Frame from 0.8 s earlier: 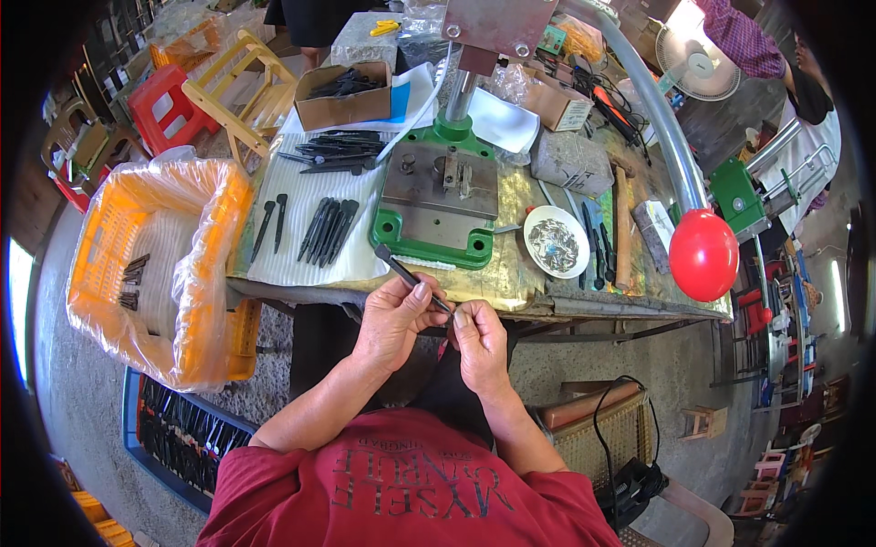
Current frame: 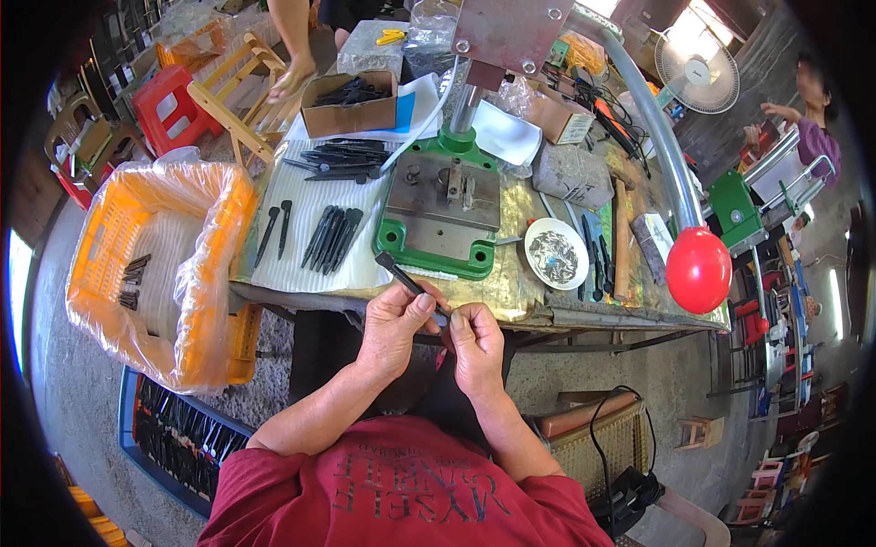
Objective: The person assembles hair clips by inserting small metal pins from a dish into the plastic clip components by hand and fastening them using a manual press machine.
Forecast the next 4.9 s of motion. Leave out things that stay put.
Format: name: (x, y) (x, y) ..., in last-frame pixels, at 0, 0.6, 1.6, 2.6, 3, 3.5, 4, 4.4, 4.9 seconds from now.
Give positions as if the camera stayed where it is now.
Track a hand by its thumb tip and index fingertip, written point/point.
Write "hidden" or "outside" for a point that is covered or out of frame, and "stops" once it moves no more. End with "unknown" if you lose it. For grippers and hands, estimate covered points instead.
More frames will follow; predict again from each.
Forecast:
black plastic hair clip: (415, 287) (398, 250) (439, 142) (453, 150) (457, 146) stops
metal press lever with red ball knob: (671, 164) (671, 164) (671, 164) (671, 164) (668, 154) (660, 133) (656, 128) (665, 118) (655, 111)
left hand: (429, 296)/(436, 294) (416, 259)/(422, 258) (446, 152)/(448, 150) (451, 159)/(451, 156) (451, 157)/(454, 153) (455, 161)/(453, 155) stops

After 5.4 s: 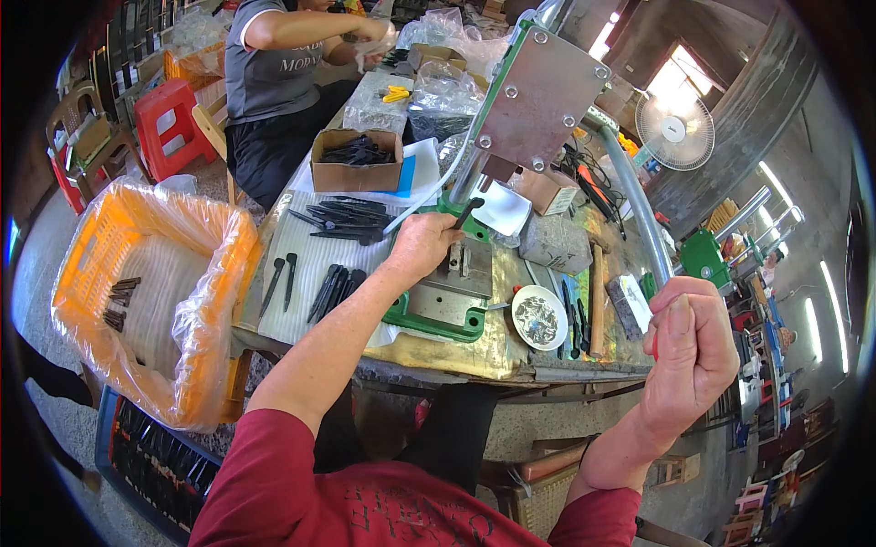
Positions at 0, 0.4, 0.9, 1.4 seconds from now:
metal press lever with red ball knob: (647, 230) (648, 223) (586, 239) (630, 228)
right hand: (671, 300)/(665, 315) (657, 303)/(653, 324) (537, 326)/(549, 334) (626, 313)/(632, 320)

